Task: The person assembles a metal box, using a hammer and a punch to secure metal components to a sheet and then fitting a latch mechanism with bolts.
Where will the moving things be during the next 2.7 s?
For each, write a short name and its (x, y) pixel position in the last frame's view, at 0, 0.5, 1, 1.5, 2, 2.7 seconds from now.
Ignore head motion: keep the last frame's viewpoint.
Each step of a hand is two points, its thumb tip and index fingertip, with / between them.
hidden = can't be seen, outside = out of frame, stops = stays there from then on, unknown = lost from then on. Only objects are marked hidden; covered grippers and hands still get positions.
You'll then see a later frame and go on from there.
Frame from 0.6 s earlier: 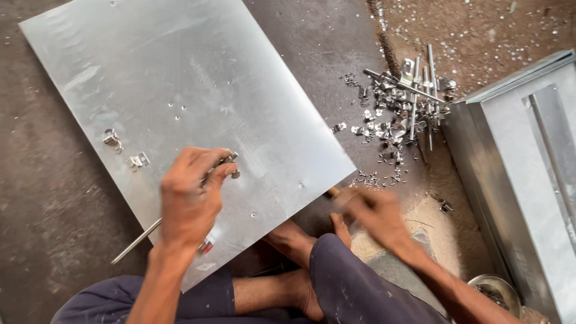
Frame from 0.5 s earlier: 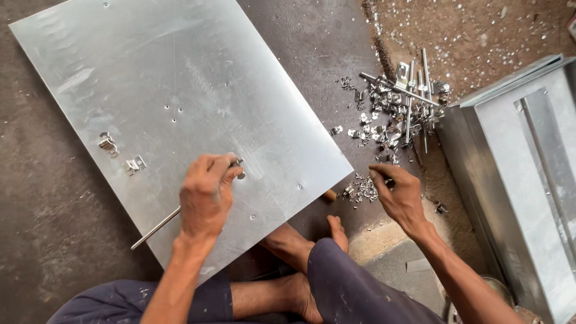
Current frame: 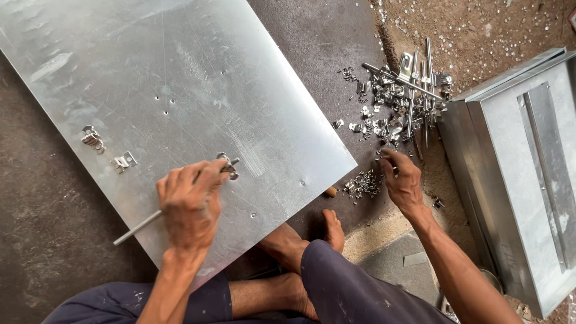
steel latch bolt with guide bracket: (178, 202) (170, 124) (155, 118) (154, 116) (153, 120) (158, 119)
small metal rivet: hidden (389, 156) (334, 80) (170, 96) hidden hidden
left hand: (226, 175)/(223, 159) (227, 109)/(233, 107) (173, 109)/(176, 107) (177, 110)/(171, 105) (175, 111)/(172, 102) (177, 113)/(178, 104)
right hand: (384, 161)/(384, 154) (394, 151)/(392, 149) (338, 84)/(333, 82) (173, 87)/(175, 91) (163, 72)/(166, 70) (183, 110)/(193, 84)

